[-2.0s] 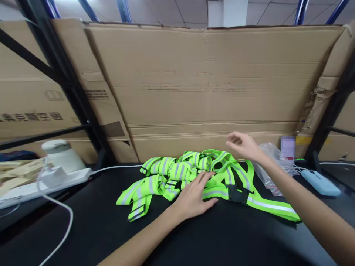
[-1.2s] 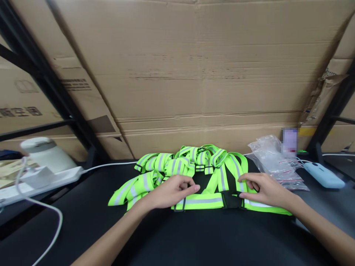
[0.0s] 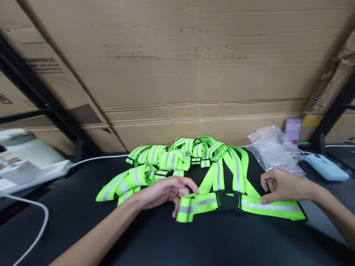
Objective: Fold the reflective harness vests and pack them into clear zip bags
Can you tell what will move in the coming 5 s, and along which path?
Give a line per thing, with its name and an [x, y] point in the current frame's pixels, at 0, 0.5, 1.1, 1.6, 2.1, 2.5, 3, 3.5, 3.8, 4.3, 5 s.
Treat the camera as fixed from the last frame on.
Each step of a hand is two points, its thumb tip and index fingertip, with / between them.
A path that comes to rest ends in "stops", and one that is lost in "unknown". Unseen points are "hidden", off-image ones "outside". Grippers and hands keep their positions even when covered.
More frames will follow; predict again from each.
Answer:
neon green reflective harness vest: [229, 189] [233, 190] [234, 190] [236, 191] [235, 186] [234, 185] [231, 186] [229, 186] [230, 185] [228, 181] [229, 181]
left hand: [187, 186]/[196, 194] [180, 213]/[207, 194] [201, 208]/[200, 200] [234, 220]/[228, 195] [246, 217]/[243, 193] [246, 220]/[245, 193] [217, 213]/[219, 202] [223, 217]/[228, 196] [222, 211]/[225, 189] [212, 204]/[216, 190] [215, 205]/[224, 186]
right hand: [262, 205]/[270, 194] [291, 222]/[282, 197] [283, 211]/[274, 208] [349, 262]/[272, 211] [267, 181]/[265, 187] [256, 185]/[260, 197] [235, 200]/[227, 202] [223, 204]/[222, 192] [223, 201]/[222, 185] [236, 213]/[224, 199] [244, 206]/[232, 192]

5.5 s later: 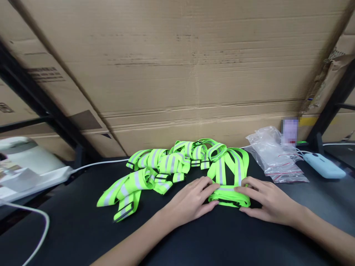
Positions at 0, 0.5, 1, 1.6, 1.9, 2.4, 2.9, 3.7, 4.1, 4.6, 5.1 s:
neon green reflective harness vest: [229, 181] [230, 180] [233, 184] [233, 195] [234, 196] [233, 194] [233, 194] [234, 199] [235, 198] [235, 203] [237, 201]
left hand: [216, 201]/[221, 187] [222, 198]/[227, 188] [226, 209]/[228, 190] [228, 196]/[226, 205] [227, 199]/[226, 203] [225, 232]/[227, 202] [225, 198]/[219, 210] [225, 199]/[226, 203] [226, 221]/[230, 202] [226, 198]/[217, 211] [225, 192]/[229, 190]
right hand: [244, 207]/[235, 193] [244, 210]/[237, 193] [243, 205]/[239, 192] [241, 204]/[248, 206] [242, 206]/[247, 206] [252, 240]/[241, 207] [250, 203]/[245, 197] [249, 203]/[246, 209] [255, 221]/[242, 203] [250, 209]/[245, 211] [249, 199]/[242, 190]

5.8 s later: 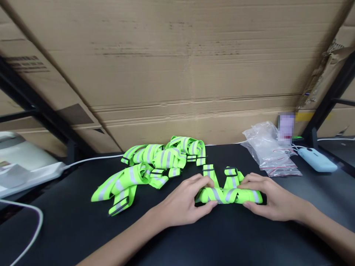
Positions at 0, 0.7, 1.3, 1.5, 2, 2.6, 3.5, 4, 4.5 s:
neon green reflective harness vest: [230, 193] [228, 194] [228, 191] [228, 190] [226, 184] [228, 189] [227, 187] [225, 184] [225, 187]
left hand: [214, 202]/[215, 191] [214, 185]/[214, 181] [216, 206]/[222, 184] [217, 200]/[222, 183] [219, 176]/[214, 186] [223, 191]/[221, 179] [218, 204]/[226, 179] [219, 197]/[225, 175] [220, 191]/[222, 178]
right hand: [246, 204]/[237, 196] [243, 185]/[239, 180] [243, 203]/[236, 186] [243, 200]/[235, 186] [231, 186]/[237, 188] [231, 183]/[244, 192] [235, 202]/[233, 182] [235, 193]/[224, 181] [230, 196]/[221, 177]

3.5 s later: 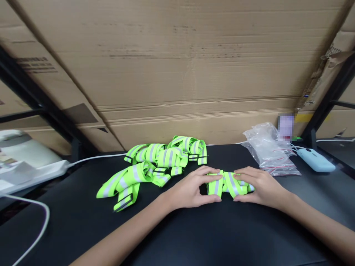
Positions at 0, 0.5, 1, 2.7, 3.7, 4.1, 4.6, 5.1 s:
neon green reflective harness vest: [228, 185] [226, 182] [226, 185] [240, 194] [249, 181] [247, 178] [243, 183] [240, 189]
clear zip bag: hidden hidden hidden [269, 146] [210, 155] [211, 155] [210, 158] [213, 160]
left hand: [219, 201]/[227, 177] [220, 194]/[226, 174] [221, 188]/[223, 176] [271, 139]/[273, 142] [214, 175]/[216, 180] [216, 174]/[217, 179] [222, 177]/[224, 177] [226, 167]/[231, 164]
right hand: [235, 199]/[233, 180] [236, 191]/[225, 180] [231, 193]/[222, 175] [237, 188]/[231, 174] [245, 170]/[241, 164] [244, 166]/[242, 161] [239, 172]/[238, 166] [235, 181]/[229, 171]

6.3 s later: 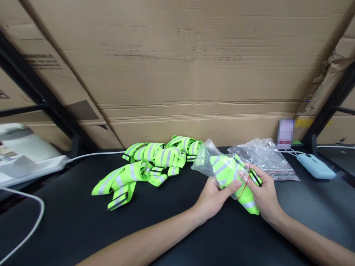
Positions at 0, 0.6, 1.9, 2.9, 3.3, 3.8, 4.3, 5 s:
neon green reflective harness vest: [235, 182] [221, 182] [210, 180] [212, 172] [212, 173] [212, 171] [210, 170] [215, 168]
clear zip bag: [220, 167] [215, 167] [211, 172] [212, 167] [210, 167] [211, 167] [210, 166] [215, 169]
left hand: [243, 181]/[243, 175] [227, 176]/[227, 173] [207, 202]/[209, 178] [208, 188]/[209, 173] [208, 186]/[204, 185] [205, 181]/[209, 182] [204, 185]/[207, 184] [205, 189]/[206, 184]
right hand: [242, 172]/[240, 166] [238, 184]/[233, 170] [219, 192]/[230, 191] [225, 189]/[216, 184] [221, 196]/[214, 185] [224, 186]/[218, 180] [220, 190]/[214, 180] [225, 181]/[221, 179]

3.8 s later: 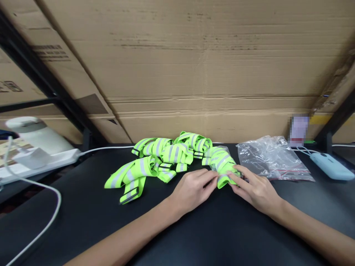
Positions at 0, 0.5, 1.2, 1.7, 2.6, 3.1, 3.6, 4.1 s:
left hand: [216, 177]/[220, 178] [215, 181]/[218, 180] [215, 185]/[217, 180] [209, 180]/[214, 181] [212, 181]/[215, 181] [215, 186]/[218, 185] [208, 186]/[218, 185] [210, 182]/[215, 183]
right hand: [235, 183]/[228, 176] [232, 187]/[225, 176] [236, 178]/[232, 175] [233, 180]/[227, 175] [236, 181]/[231, 186] [238, 187]/[230, 187] [237, 186]/[227, 183] [235, 195]/[231, 184]

